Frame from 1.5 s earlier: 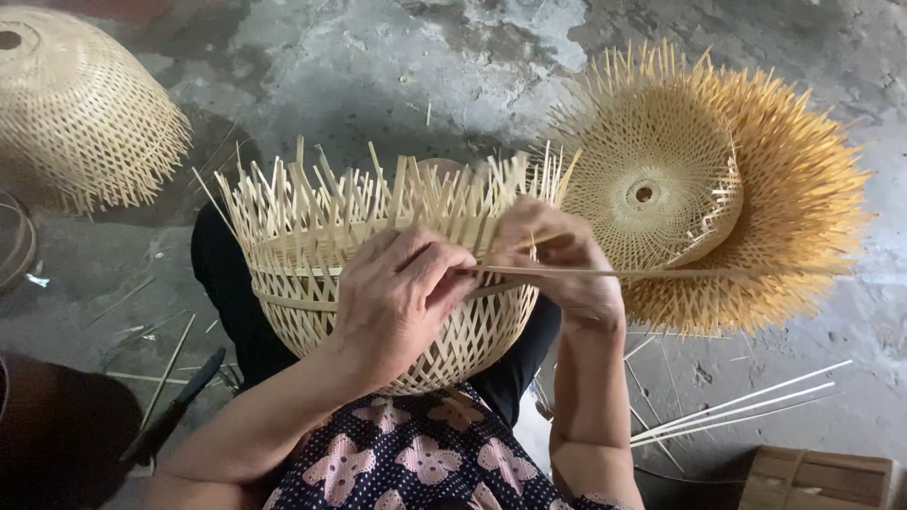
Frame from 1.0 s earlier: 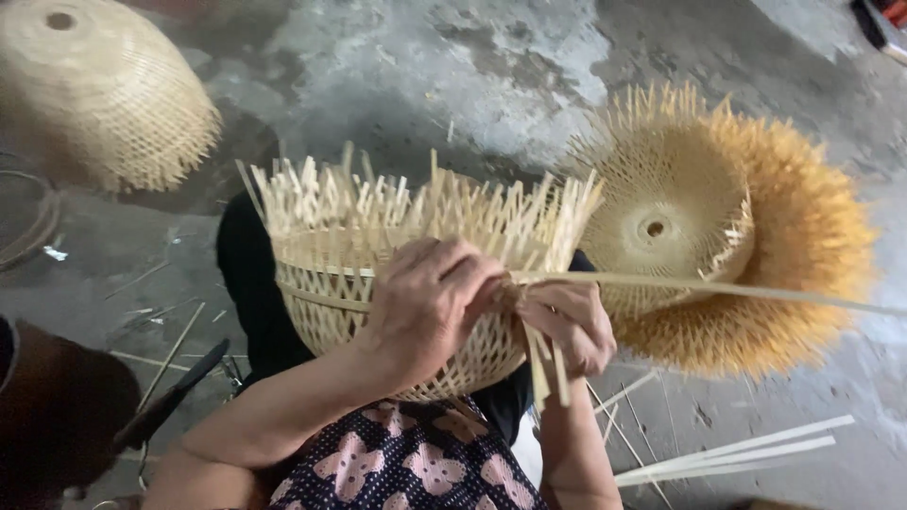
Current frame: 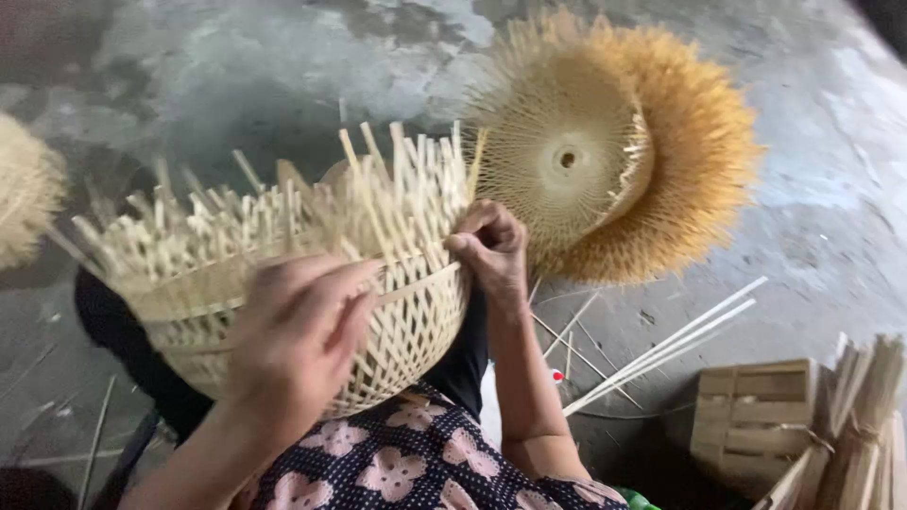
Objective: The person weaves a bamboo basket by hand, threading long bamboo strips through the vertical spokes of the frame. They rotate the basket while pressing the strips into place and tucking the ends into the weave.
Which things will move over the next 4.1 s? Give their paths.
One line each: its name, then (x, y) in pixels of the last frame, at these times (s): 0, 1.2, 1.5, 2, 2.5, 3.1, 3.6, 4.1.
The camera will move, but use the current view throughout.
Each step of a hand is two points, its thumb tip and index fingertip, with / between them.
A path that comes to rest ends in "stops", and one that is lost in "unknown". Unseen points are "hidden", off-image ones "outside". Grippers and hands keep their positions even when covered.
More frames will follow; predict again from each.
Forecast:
unfinished woven bamboo basket: (305, 276) (353, 290) (349, 298) (343, 300) (348, 298) (317, 306) stops
long thin bamboo strip: (425, 252) (412, 254) (415, 256) (419, 256) (421, 257) (398, 282) stops
left hand: (373, 296)/(356, 270) (145, 278)/(159, 251) (154, 287)/(123, 268) (287, 326)/(235, 311) (304, 332)/(264, 318) (298, 332)/(281, 326) (314, 343)/(289, 360) (315, 354)/(290, 367)
right hand: (449, 237)/(466, 238) (456, 246)/(472, 254) (456, 246)/(472, 250) (461, 247)/(476, 249) (463, 250)/(479, 251) (418, 277)/(442, 270) (418, 276)/(446, 267) (423, 272)/(451, 263)

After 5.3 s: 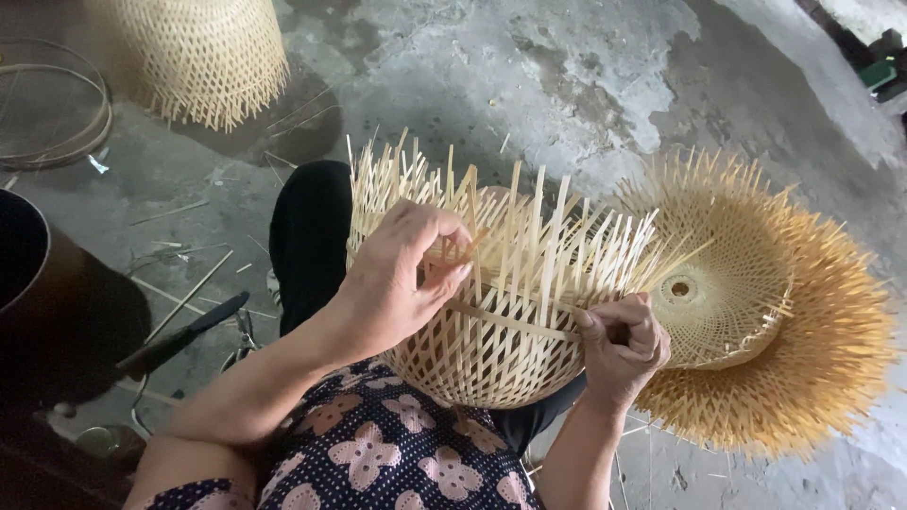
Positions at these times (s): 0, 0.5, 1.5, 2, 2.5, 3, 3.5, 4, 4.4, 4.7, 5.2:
unfinished woven bamboo basket: (489, 290) (486, 294) (489, 293) (497, 294) (484, 292) (474, 296) (473, 309) (478, 312) stops
left hand: (471, 267)/(459, 245) (483, 264)/(483, 221) (486, 264)/(479, 251) (499, 278)/(492, 274) (514, 276)/(511, 226) (521, 268)/(520, 222) (529, 286)/(519, 268) (532, 288)/(544, 246) (545, 296)/(553, 240) (539, 294)/(552, 233) (548, 303)/(559, 263)

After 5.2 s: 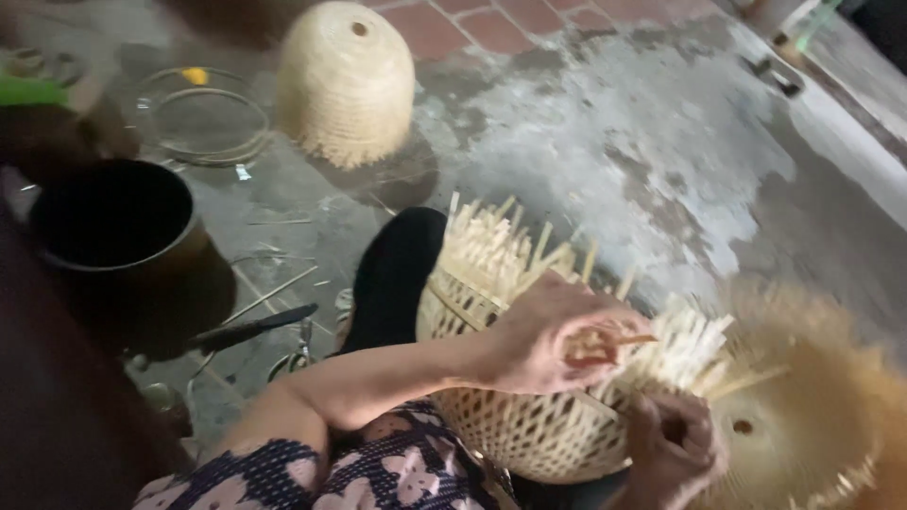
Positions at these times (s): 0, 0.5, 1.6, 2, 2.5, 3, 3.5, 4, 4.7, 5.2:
unfinished woven bamboo basket: (546, 366) (553, 347) (563, 341) (565, 339) (586, 337) (537, 309) (537, 335) (556, 335) stops
long thin bamboo strip: (609, 386) (599, 388) (686, 413) stops
left hand: (616, 371)/(634, 335) (604, 345)/(649, 303) (611, 350)/(643, 289) (607, 351)/(641, 290) (610, 329)/(643, 285) (490, 289)/(509, 266) (457, 251)/(477, 248) (445, 248)/(456, 238) stops
right hand: (639, 395)/(649, 405) (623, 387)/(651, 409) (588, 437)/(597, 438) (587, 432)/(600, 434) (597, 431)/(607, 426) (676, 426)/(675, 421) (684, 407)/(670, 370) (611, 436)/(615, 447) (576, 428)/(581, 435) (573, 406)/(577, 413)

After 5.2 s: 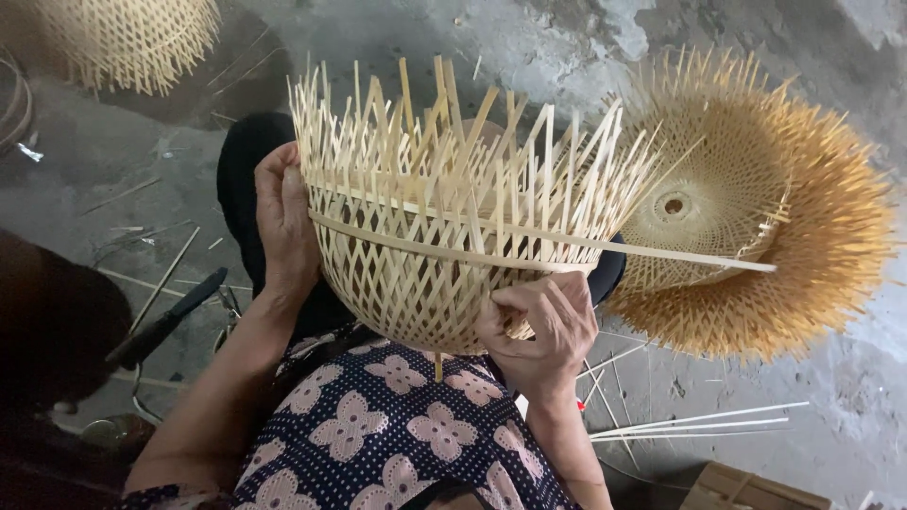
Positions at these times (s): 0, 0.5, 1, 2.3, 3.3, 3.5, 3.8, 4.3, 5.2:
long thin bamboo strip: (609, 246) (609, 246) (664, 285) (652, 331) (548, 241) (547, 240) (538, 241) (536, 241) (523, 232)
left hand: (292, 169)/(304, 151) (289, 173)/(292, 153) (513, 269)/(515, 237) (506, 263)/(512, 251) (511, 249)/(509, 232) (511, 246)/(512, 230) (480, 244)/(480, 220) (480, 344)/(486, 259) (511, 404)/(500, 272)
right hand: (495, 294)/(500, 301) (560, 294)/(558, 304) (613, 246)/(621, 232) (544, 251)/(564, 236) (600, 244)/(630, 227) (579, 236)/(594, 234) (587, 239)/(600, 246) (590, 233)/(604, 241) (580, 228)/(594, 235)

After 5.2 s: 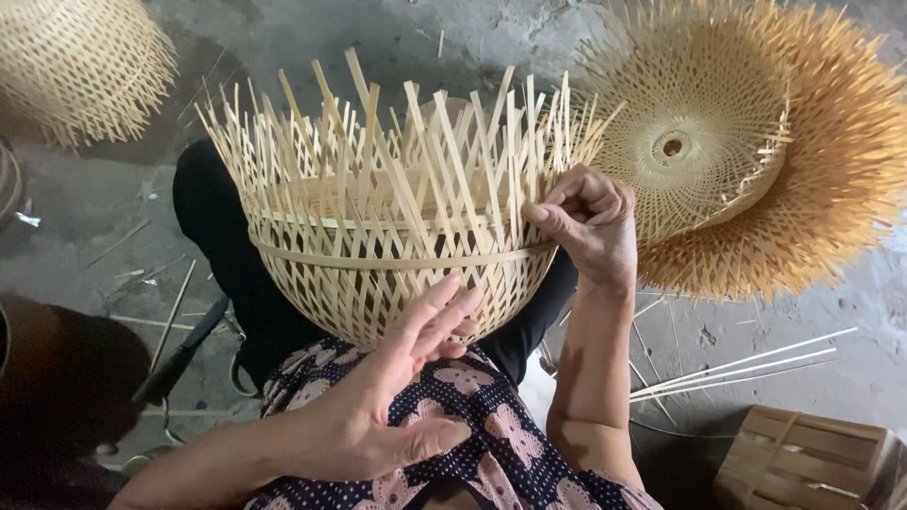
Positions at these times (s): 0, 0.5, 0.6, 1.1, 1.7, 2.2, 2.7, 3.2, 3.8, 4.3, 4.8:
unfinished woven bamboo basket: (397, 227) (399, 226) (400, 227) (402, 226) (401, 230) (403, 232) (405, 236) (405, 232) (403, 242) stops
left hand: (454, 425)/(441, 278) (465, 448)/(452, 269) (467, 451)/(455, 269) (469, 434)/(455, 267) (452, 404)/(429, 233) (457, 391)/(434, 239) (388, 427)/(382, 267) (376, 444)/(395, 269) (381, 229)/(367, 203) (391, 218)/(374, 190) (410, 213)/(383, 135)

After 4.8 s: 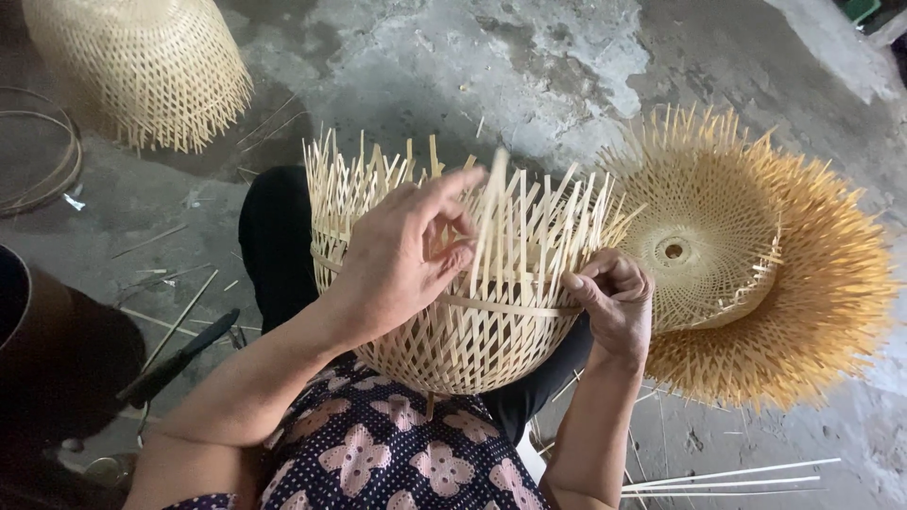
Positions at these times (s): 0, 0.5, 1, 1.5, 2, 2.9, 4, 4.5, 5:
left hand: (474, 248)/(472, 181) (470, 259)/(462, 251) (491, 249)/(488, 211) (506, 259)/(501, 198) (513, 263)/(513, 213) (493, 265)/(506, 237) (509, 264)/(512, 228) (507, 265)/(504, 218) (512, 266)/(497, 248)
right hand: (572, 278)/(585, 281) (574, 279)/(587, 281) (571, 278)/(588, 280) (575, 280)/(581, 282) (579, 271)/(588, 276) (562, 278)/(574, 285) (551, 279)/(567, 285) stops

